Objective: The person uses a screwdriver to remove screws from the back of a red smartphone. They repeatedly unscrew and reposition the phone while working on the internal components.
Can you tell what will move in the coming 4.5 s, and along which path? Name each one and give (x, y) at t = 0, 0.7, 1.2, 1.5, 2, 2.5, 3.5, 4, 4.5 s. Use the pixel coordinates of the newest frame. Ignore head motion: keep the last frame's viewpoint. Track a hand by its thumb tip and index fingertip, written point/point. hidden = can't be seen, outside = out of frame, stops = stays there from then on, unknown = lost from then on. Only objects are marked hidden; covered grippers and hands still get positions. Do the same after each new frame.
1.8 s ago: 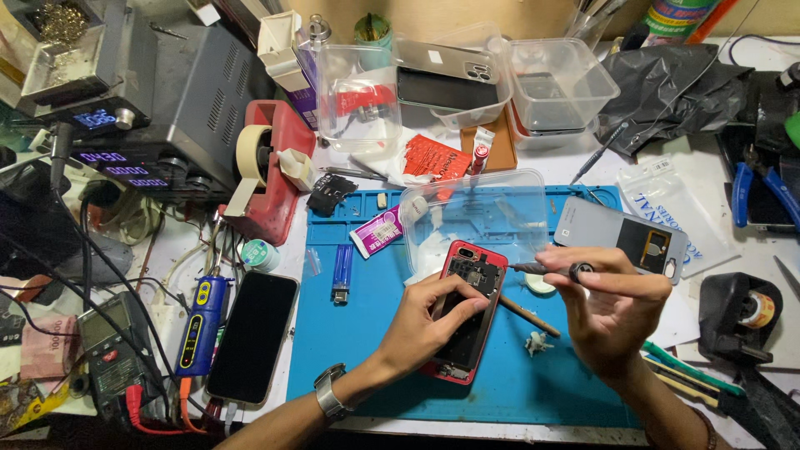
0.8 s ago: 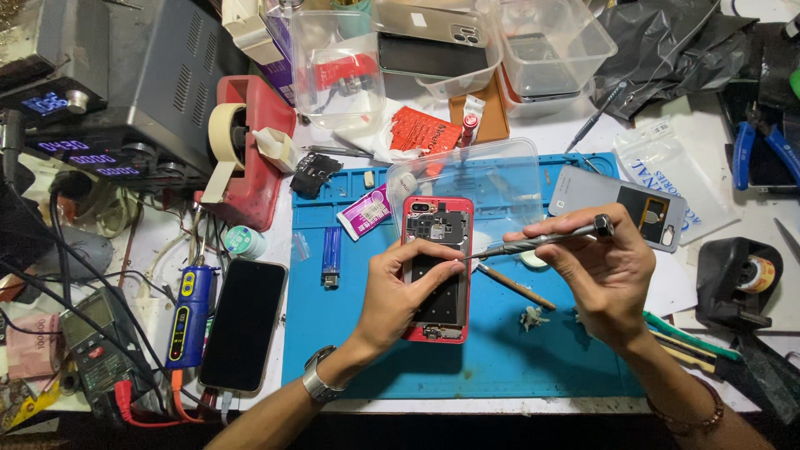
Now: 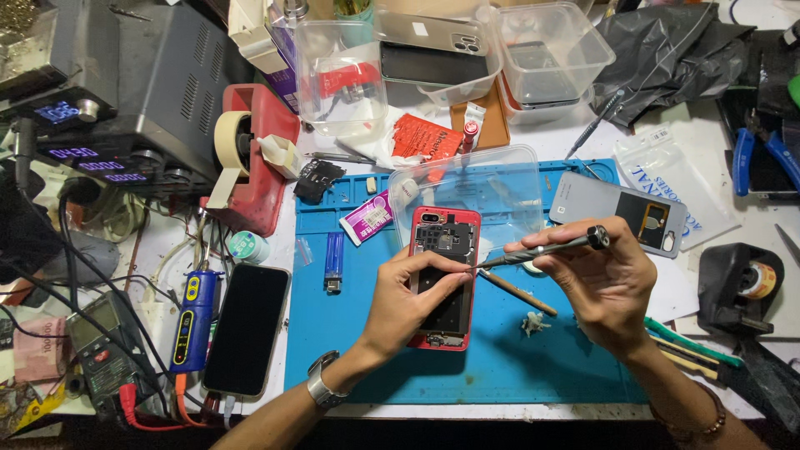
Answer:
red smartphone with exposed internals: (440, 279) (447, 285) (451, 289) (452, 290) (468, 311) (472, 316) (469, 309) (446, 294) (452, 296)
silver precision screwdriver: (544, 251) (531, 257) (523, 267) (542, 261) (544, 264) (540, 265) (542, 245) (556, 259) (549, 263)
left hand: (466, 276)/(465, 270) (474, 282)/(474, 277) (477, 290)/(481, 282) (464, 271)/(472, 274) (488, 301)/(491, 307) (493, 312)/(495, 315) (488, 299)/(492, 303) (447, 261)/(460, 272) (459, 268)/(467, 284)
right hand: (539, 266)/(560, 244) (533, 274)/(544, 245) (507, 283)/(535, 231) (529, 283)/(602, 255) (533, 272)/(596, 286) (547, 293)/(592, 279) (550, 252)/(611, 250) (571, 262)/(647, 256) (554, 256)/(630, 262)

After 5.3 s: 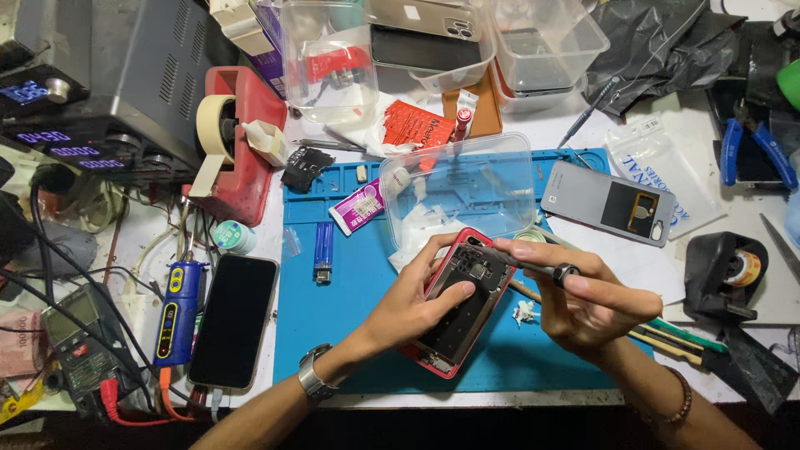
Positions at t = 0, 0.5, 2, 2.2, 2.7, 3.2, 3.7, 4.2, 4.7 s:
red smartphone with exposed internals: (459, 302) (461, 308) (468, 325) (461, 311) (449, 286) (447, 285) (447, 283) (423, 250) (427, 240)
silver precision screwdriver: (530, 265) (525, 274) (496, 220) (547, 208) (546, 220) (545, 225) (541, 243) (535, 289) (535, 300)
left hand: (472, 286)/(471, 244) (479, 291)/(480, 256) (483, 311)/(475, 242) (477, 286)/(468, 228) (464, 270)/(467, 250) (459, 267)/(459, 263) (464, 272)/(465, 268) (421, 244)/(390, 194) (428, 241)/(402, 206)
right hand: (542, 272)/(538, 258) (513, 288)/(577, 293) (495, 226)/(501, 212) (561, 210)/(574, 200) (563, 216)/(565, 204) (561, 226)/(565, 210) (541, 251)/(563, 233) (553, 290)/(532, 282) (567, 318)/(519, 293)

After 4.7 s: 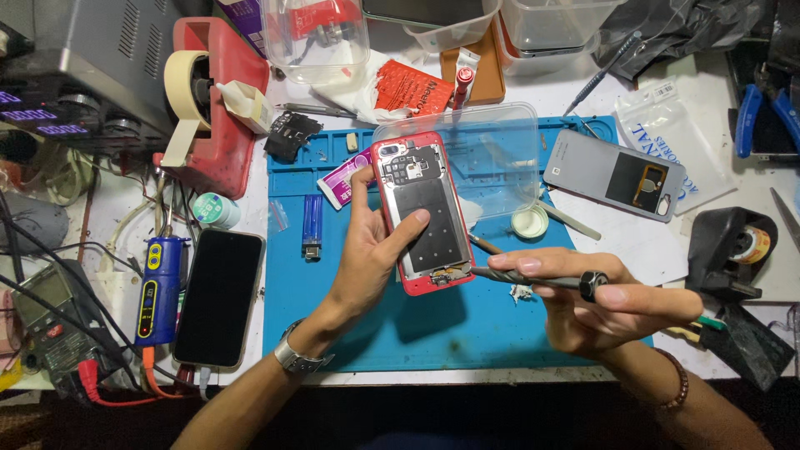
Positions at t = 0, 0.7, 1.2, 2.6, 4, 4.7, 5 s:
red smartphone with exposed internals: (422, 214) (424, 213) (421, 211) (356, 191) (406, 215) (409, 218) (413, 223)
silver precision screwdriver: (538, 279) (478, 324) (473, 321) (493, 194) (539, 215) (532, 217) (531, 204)
left hand: (423, 215)/(395, 176) (427, 216)/(391, 182) (425, 215)/(388, 183) (347, 196)/(364, 184) (429, 222)/(427, 216) (432, 227)/(430, 221) (447, 234)/(439, 224)
right hand: (572, 298)/(520, 270) (500, 365)/(489, 320) (483, 370)/(502, 317) (497, 209)/(509, 189) (553, 220)/(572, 213) (544, 222)/(564, 209) (554, 201)/(560, 191)

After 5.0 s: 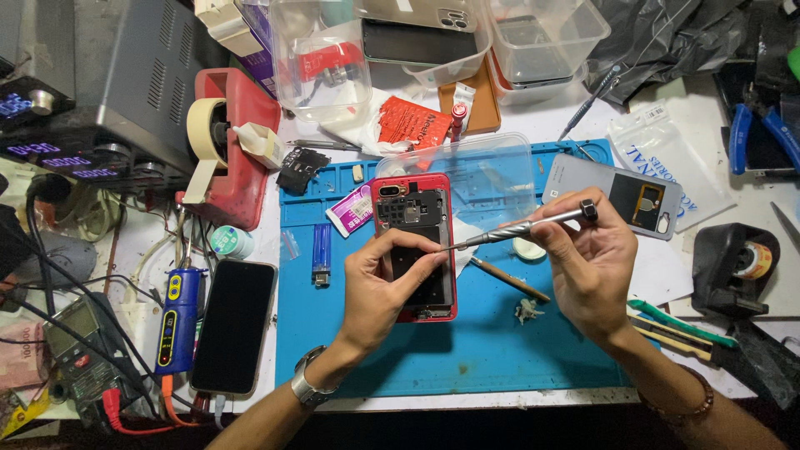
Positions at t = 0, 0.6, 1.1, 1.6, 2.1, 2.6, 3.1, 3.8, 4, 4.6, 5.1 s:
red smartphone with exposed internals: (414, 249) (454, 279) (463, 285) (467, 289) (468, 291) (439, 269) (445, 277) stops
silver precision screwdriver: (525, 228) (544, 252) (532, 264) (541, 256) (537, 249) (560, 255) (554, 260) (543, 272) (545, 270) (542, 282) (543, 274)
left hand: (447, 258)/(439, 249) (476, 287)/(474, 285) (482, 298)/(481, 294) (487, 306)/(485, 298) (489, 309)/(487, 300) (443, 254)/(453, 263) (450, 261)/(450, 268) stops
right hand: (547, 224)/(552, 214) (555, 262)/(628, 277) (515, 276)/(599, 294) (527, 282)/(608, 273) (527, 278)/(598, 258) (591, 256)/(654, 247) (563, 268)/(648, 262) (547, 275)/(626, 264) (552, 276)/(635, 282) (539, 285)/(633, 309) (558, 280)/(560, 266)

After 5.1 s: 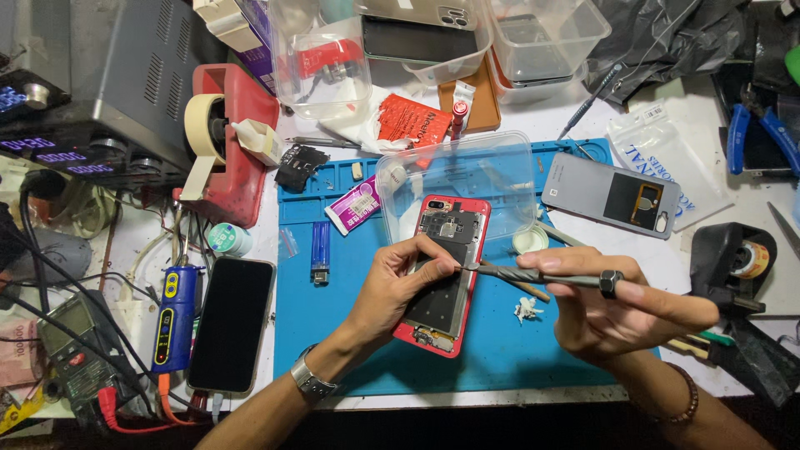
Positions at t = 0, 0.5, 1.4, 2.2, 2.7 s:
red smartphone with exposed internals: (442, 276) (447, 277) (466, 293) (466, 291) (348, 225)
silver precision screwdriver: (545, 276) (551, 271) (549, 253) (560, 231) (462, 232)
left hand: (450, 263)/(447, 269) (437, 256)/(456, 251) (473, 290)/(460, 255) (473, 285)/(446, 214) (336, 213)/(290, 178)
right hand: (561, 283)/(562, 268) (566, 280)/(645, 290) (553, 259)/(612, 268) (550, 235)/(636, 221) (469, 238)/(463, 226)

